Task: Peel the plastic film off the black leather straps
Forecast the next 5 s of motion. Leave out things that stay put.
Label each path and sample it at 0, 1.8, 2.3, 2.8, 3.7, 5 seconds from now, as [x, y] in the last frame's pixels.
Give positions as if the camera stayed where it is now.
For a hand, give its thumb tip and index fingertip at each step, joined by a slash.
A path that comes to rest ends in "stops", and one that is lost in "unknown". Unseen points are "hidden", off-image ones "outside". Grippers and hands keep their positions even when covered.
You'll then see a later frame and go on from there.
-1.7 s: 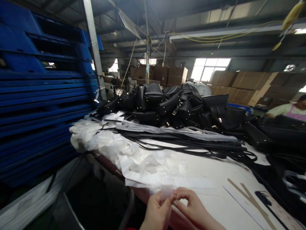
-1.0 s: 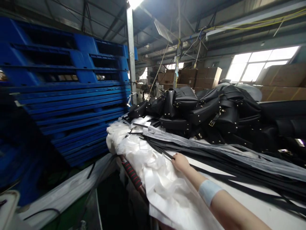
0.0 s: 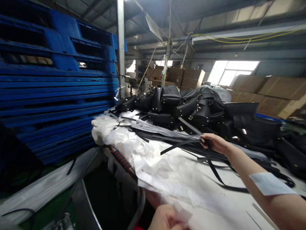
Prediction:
pair of black leather straps: [208, 146] outside outside outside outside outside
translucent plastic film sleeve: [175, 206] outside outside outside outside outside
left hand: [188, 220]/[189, 219] outside outside outside outside outside
right hand: [201, 136]/[203, 142] outside outside outside outside outside

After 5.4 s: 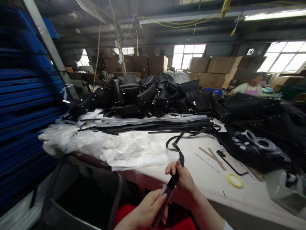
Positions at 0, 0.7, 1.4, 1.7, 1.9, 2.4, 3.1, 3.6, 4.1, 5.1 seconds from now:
pair of black leather straps: [176, 174] [185, 175] [187, 174] [184, 176] [192, 175] [188, 175] [188, 175] [175, 183] [178, 183] [196, 98]
translucent plastic film sleeve: [165, 191] [175, 192] [175, 196] [172, 193] [174, 200] [171, 199] [175, 196] [167, 198] [170, 204] [176, 159]
left hand: [168, 193]/[170, 203] [177, 190]/[178, 207] [178, 193]/[178, 208] [174, 191]/[174, 206] [176, 195]/[176, 210] [171, 194]/[172, 209] [178, 190]/[179, 207] [169, 191]/[171, 206] [173, 186]/[173, 202] [196, 92]/[196, 114]
right hand: [177, 161]/[174, 174] [189, 156]/[187, 170] [187, 154]/[188, 167] [187, 158]/[187, 171] [200, 146]/[200, 159] [196, 149]/[195, 162] [194, 149]/[193, 163] [172, 168]/[173, 182] [178, 163]/[177, 176] [201, 51]/[196, 77]

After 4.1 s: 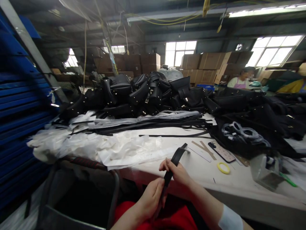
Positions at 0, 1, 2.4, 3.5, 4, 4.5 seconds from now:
pair of black leather straps: [169, 174] [175, 94] [149, 140] [200, 125] [173, 110] [160, 104]
translucent plastic film sleeve: [163, 194] [161, 150] [146, 158] [200, 125] [173, 110] [160, 104]
left hand: [165, 177]/[166, 191] [172, 89]/[179, 108] [151, 49]/[169, 82] unknown
right hand: [168, 156]/[168, 168] [174, 51]/[174, 74] [163, 134]/[156, 119] [225, 70]/[209, 80] unknown

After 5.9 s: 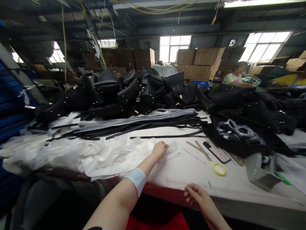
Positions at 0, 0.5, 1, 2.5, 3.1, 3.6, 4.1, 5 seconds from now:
translucent plastic film sleeve: [169, 148] [163, 145] [165, 156] [167, 173] [166, 175] [166, 174] [163, 170] [150, 178]
left hand: [168, 146]/[168, 150] [161, 147]/[162, 149] [168, 149]/[168, 152] [174, 157]/[172, 157] [170, 156]/[168, 154] [169, 150]/[168, 149] [173, 158]/[169, 159] [155, 168]/[152, 166]
right hand: [188, 188]/[185, 191] [176, 177]/[174, 178] [179, 182]/[178, 186] [173, 173]/[170, 181] [174, 173]/[170, 181] [175, 173]/[170, 183] [168, 172]/[163, 174] [152, 179]/[151, 184]

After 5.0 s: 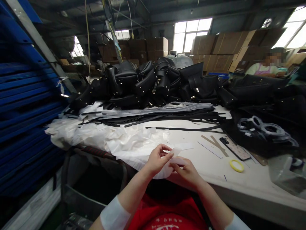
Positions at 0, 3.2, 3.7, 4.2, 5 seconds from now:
translucent plastic film sleeve: [168, 162] hidden hidden [140, 151] [161, 187]
pair of black leather straps: hidden [151, 120] [151, 119] [156, 116] [190, 146]
right hand: [171, 163]/[169, 168] [158, 119]/[158, 117] [158, 118]/[157, 117] [164, 113]/[158, 110] [196, 135]/[191, 133]

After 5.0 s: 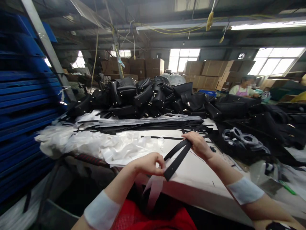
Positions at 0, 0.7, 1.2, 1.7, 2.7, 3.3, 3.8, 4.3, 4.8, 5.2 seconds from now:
translucent plastic film sleeve: [155, 187] [142, 189] [152, 186] [153, 187] [159, 187] [155, 184] [155, 185] [156, 183] [156, 185] [156, 186]
pair of black leather straps: [181, 151] [176, 160] [175, 159] [170, 160] [169, 160] [182, 156] [175, 158] [170, 161] [175, 167] [174, 167]
left hand: [167, 177]/[164, 177] [142, 192]/[140, 197] [152, 188]/[149, 194] [155, 187]/[151, 193] [157, 192]/[157, 197] [153, 191]/[153, 194] [155, 188]/[154, 195] [158, 183]/[158, 190] [159, 188]/[155, 192] [159, 186]/[156, 191]
right hand: [186, 141]/[182, 139] [183, 157]/[177, 151] [175, 163]/[182, 171] [168, 163]/[171, 164] [160, 165]/[159, 168] [174, 156]/[171, 158] [167, 162]/[164, 165] [161, 168]/[159, 174] [199, 148]/[181, 156] [196, 149]/[179, 157]

